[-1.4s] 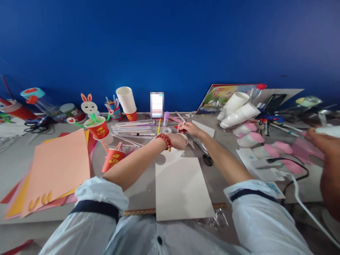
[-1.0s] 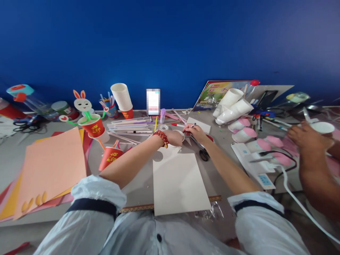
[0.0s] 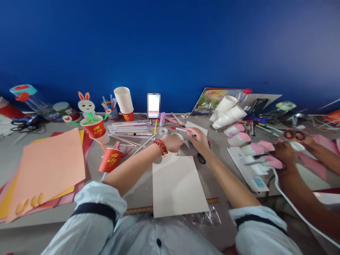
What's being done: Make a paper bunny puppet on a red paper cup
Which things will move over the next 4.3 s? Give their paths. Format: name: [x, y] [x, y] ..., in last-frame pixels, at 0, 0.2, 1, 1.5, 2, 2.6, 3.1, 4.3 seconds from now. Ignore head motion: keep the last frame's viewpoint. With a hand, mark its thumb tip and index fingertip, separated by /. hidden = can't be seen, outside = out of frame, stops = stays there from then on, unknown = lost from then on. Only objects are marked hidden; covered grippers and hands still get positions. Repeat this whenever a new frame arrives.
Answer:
white cardstock sheet: [178, 182] [178, 182] [178, 182] [178, 182] [179, 185] [178, 188] [174, 192] [168, 191]
white paper cup: [178, 139] [171, 132] [164, 134] [179, 130] stops
black-handled scissors: [200, 157] [200, 157] [200, 157] [200, 157] [200, 157] [200, 157] hidden [205, 164]
thin pen: [184, 130] [178, 123] [173, 131] [168, 139] stops
left hand: [177, 147]/[178, 147] [171, 136]/[173, 134] [163, 138]/[164, 140] [160, 142]/[165, 136] [166, 187]/[168, 166] [164, 190]/[166, 168] [156, 163]/[151, 143] [144, 156]/[147, 157]
right hand: [189, 132]/[185, 129] [180, 133]/[176, 127] [166, 147]/[171, 128] [178, 134]/[183, 130] [178, 152]/[177, 147] [177, 149]/[172, 145] [174, 145]/[172, 146] [207, 163]/[206, 159]

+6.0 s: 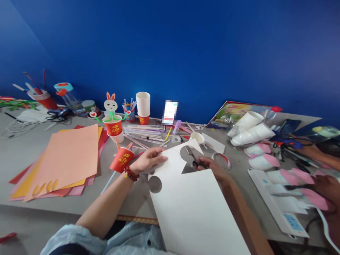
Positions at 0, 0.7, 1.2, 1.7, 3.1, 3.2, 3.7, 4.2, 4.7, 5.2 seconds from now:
white cardstock sheet: [192, 204] [185, 201] [185, 202] [183, 202] [182, 202] [182, 202] [181, 201] [179, 205] stops
left hand: [167, 157]/[167, 156] [168, 158]/[171, 152] [172, 159]/[172, 155] [172, 159]/[172, 155] [172, 158]/[172, 155] [172, 158]/[172, 155] [172, 158]/[172, 156] [173, 162]/[173, 160] stops

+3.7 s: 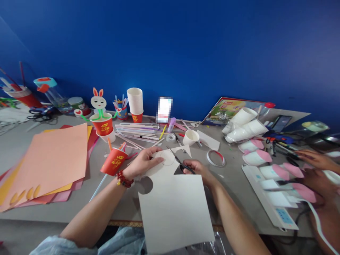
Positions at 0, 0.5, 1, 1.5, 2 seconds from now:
white cardstock sheet: [174, 203] [172, 207] [171, 207] [171, 209] [171, 211]
black-handled scissors: [182, 164] [183, 167] [184, 168] [185, 169] [189, 169]
left hand: [165, 158]/[165, 155] [166, 162]/[166, 160] [166, 163]/[167, 160] [166, 164]/[168, 161] [168, 166]/[169, 164]
right hand: [182, 170]/[188, 173] [185, 173]/[191, 173] [186, 174]/[193, 173] [187, 174]/[193, 173] [189, 174]/[195, 173]

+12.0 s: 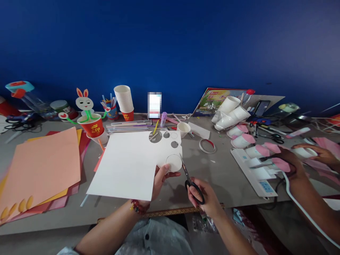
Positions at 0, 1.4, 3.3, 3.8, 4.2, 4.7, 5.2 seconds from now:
white cardstock sheet: [134, 161] [136, 159] [141, 157] [144, 157] [148, 152] [152, 150] [153, 150]
black-handled scissors: [190, 181] [197, 182] [201, 183] [202, 184] [202, 182] [197, 184] [198, 185]
left hand: [169, 163]/[171, 164] [173, 168]/[179, 169] [174, 172]/[175, 183] [174, 172]/[169, 185] [173, 169]/[175, 171] [170, 166]/[175, 161] [169, 167]/[173, 166]
right hand: [188, 185]/[191, 193] [195, 190]/[198, 191] [202, 192]/[208, 192] [203, 191]/[210, 192] [200, 191]/[210, 191] [196, 193]/[203, 193] [198, 192]/[205, 193]

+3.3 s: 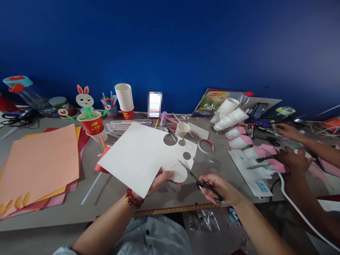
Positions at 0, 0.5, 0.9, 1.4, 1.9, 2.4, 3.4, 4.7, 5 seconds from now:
white cardstock sheet: [141, 155] [144, 155] [148, 151] [152, 149] [153, 148] [155, 149] [158, 148] [165, 147] [157, 147]
black-handled scissors: [200, 182] [201, 183] [200, 181] [196, 183] [197, 183] [197, 183] [198, 182] [186, 187] [182, 199]
left hand: [174, 171]/[175, 182] [173, 171]/[168, 184] [173, 168]/[174, 170] [170, 165]/[174, 160] [169, 165]/[173, 165] [169, 166]/[171, 166] [168, 167]/[172, 164] [164, 173]/[167, 167] [158, 177]/[162, 173]
right hand: [201, 190]/[206, 191] [202, 190]/[209, 191] [199, 190]/[208, 190] [195, 191]/[201, 192] [197, 190]/[203, 192] [197, 190]/[204, 191] [198, 190]/[207, 189] [182, 198]/[195, 195] [190, 211]/[183, 214]

